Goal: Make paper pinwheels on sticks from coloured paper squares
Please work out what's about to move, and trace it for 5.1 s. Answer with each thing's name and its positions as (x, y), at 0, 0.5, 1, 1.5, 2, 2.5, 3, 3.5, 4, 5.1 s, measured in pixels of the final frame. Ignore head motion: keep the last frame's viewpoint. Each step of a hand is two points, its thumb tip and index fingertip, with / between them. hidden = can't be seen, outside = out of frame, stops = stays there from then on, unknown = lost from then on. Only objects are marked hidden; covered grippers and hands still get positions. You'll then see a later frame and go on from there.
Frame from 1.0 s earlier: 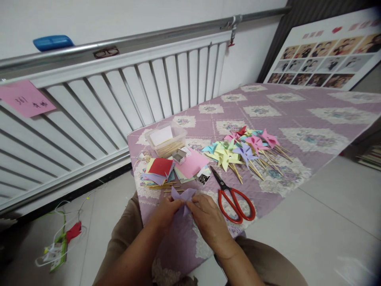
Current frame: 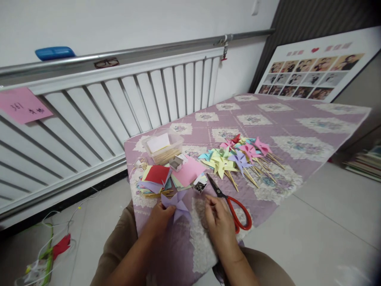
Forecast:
lavender paper pinwheel: (176, 205) (176, 203) (177, 202) (176, 202) (174, 203) (171, 210) (168, 217) stops
small metal thumbtack: hidden hidden hidden hidden (195, 198) (176, 222) (173, 221) hidden hidden hidden
left hand: (176, 206)/(178, 204) (176, 204)/(176, 204) (175, 204)/(175, 203) (173, 203)/(177, 202) (172, 204)/(177, 202) (169, 211)/(173, 210) (169, 219)/(172, 220) (170, 219)/(174, 220) (170, 219)/(175, 217) (169, 219)/(173, 220)
right hand: (207, 204)/(203, 197) (208, 190)/(206, 190) (205, 186)/(202, 190) (195, 183)/(198, 185) (197, 196)/(201, 203) (177, 221)/(179, 228) (173, 221)/(176, 229) (172, 225)/(169, 226) stops

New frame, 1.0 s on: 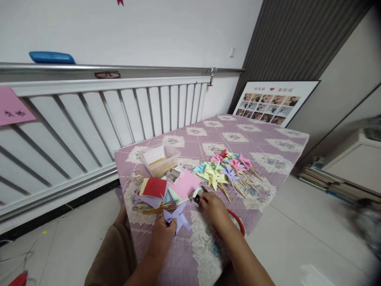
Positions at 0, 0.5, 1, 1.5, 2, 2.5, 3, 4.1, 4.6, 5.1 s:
lavender paper pinwheel: (177, 217) (176, 217) (174, 218) (172, 226) (171, 234) stops
small metal thumbtack: hidden hidden (196, 211) (182, 238) (179, 237) hidden hidden hidden hidden hidden
left hand: (176, 219)/(175, 218) (174, 218)/(177, 217) (173, 219)/(176, 216) (170, 227)/(173, 226) (171, 235)/(173, 237) (172, 235)/(175, 236) stops
right hand: (203, 199)/(200, 203) (192, 196)/(195, 197) (198, 210)/(202, 216) (183, 237)/(184, 244) (179, 237)/(182, 246) (177, 242)/(174, 243) (176, 242)/(172, 244) (176, 242)/(174, 245) (173, 243)/(173, 246) (173, 241)/(174, 243)

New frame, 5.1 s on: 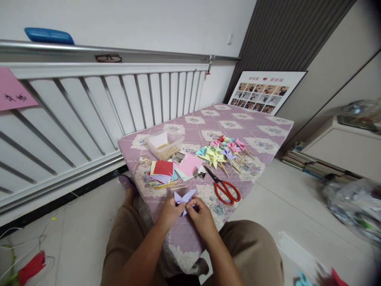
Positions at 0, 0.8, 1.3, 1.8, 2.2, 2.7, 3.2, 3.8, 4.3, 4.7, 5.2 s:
lavender paper pinwheel: (185, 199) (186, 201) (187, 202) (186, 202) (186, 202) (186, 202) (185, 200) (166, 193) stops
left hand: (184, 203)/(187, 202) (184, 203)/(187, 202) (185, 204)/(187, 203) (185, 205)/(186, 206) (185, 204)/(186, 204) (185, 205)/(187, 204) (185, 204)/(186, 202) (168, 195)/(168, 195) (164, 193)/(164, 193) stops
right hand: (188, 205)/(189, 207) (187, 204)/(186, 206) (187, 205)/(188, 207) (187, 204)/(189, 209) (188, 204)/(188, 207) (188, 204)/(187, 206) (191, 201)/(190, 205) (188, 198)/(185, 194) (178, 191)/(176, 189) (178, 192)/(178, 192) (180, 194)/(180, 195)

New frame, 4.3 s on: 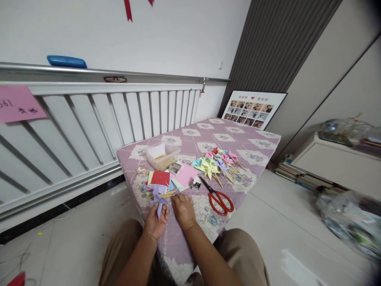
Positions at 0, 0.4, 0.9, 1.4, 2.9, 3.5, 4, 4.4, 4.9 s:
lavender paper pinwheel: (160, 201) (159, 201) (159, 202) (160, 202) (164, 206) (167, 241) (167, 249) (167, 250) (168, 252)
wooden stick: hidden hidden hidden (173, 203) (181, 209) (177, 238) (174, 242) stops
left hand: (160, 202)/(160, 202) (160, 203)/(160, 203) (160, 203)/(160, 203) (161, 204)/(160, 204) (166, 208)/(164, 209) (165, 231)/(166, 236) (164, 238)/(164, 243) (166, 241)/(165, 243) (167, 237)/(164, 246)
right hand: (174, 201)/(172, 199) (174, 202)/(173, 202) (176, 204)/(175, 205) (177, 204)/(175, 205) (181, 213)/(179, 216) (179, 242)/(176, 249) (176, 247)/(173, 256) (174, 247)/(171, 256) (175, 250)/(173, 259)

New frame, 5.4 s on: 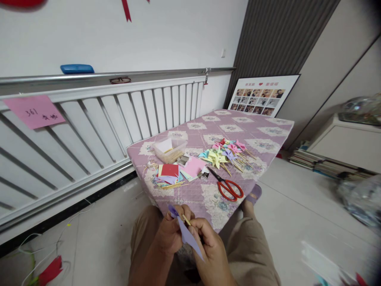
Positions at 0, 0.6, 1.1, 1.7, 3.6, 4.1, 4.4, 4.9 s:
lavender paper pinwheel: (183, 229) (185, 229) (186, 229) (186, 229) (191, 205) (190, 206) (191, 205) (180, 202)
wooden stick: (188, 222) (189, 222) (190, 220) (191, 221) hidden hidden hidden (192, 213)
small metal thumbtack: hidden hidden hidden hidden (191, 205) (191, 206) (191, 205) (180, 202)
left hand: (181, 217)/(179, 224) (180, 214)/(181, 223) (179, 214)/(181, 221) (183, 214)/(182, 223) (191, 206)/(191, 204) (192, 206)/(191, 205) (190, 205)/(189, 205) (183, 200)/(180, 200)
right hand: (190, 227)/(187, 233) (191, 229)/(187, 234) (195, 229)/(188, 228) (196, 230)/(189, 231) (196, 214)/(188, 208) (194, 214)/(187, 213) (194, 212)/(188, 220) (194, 214)/(196, 221)

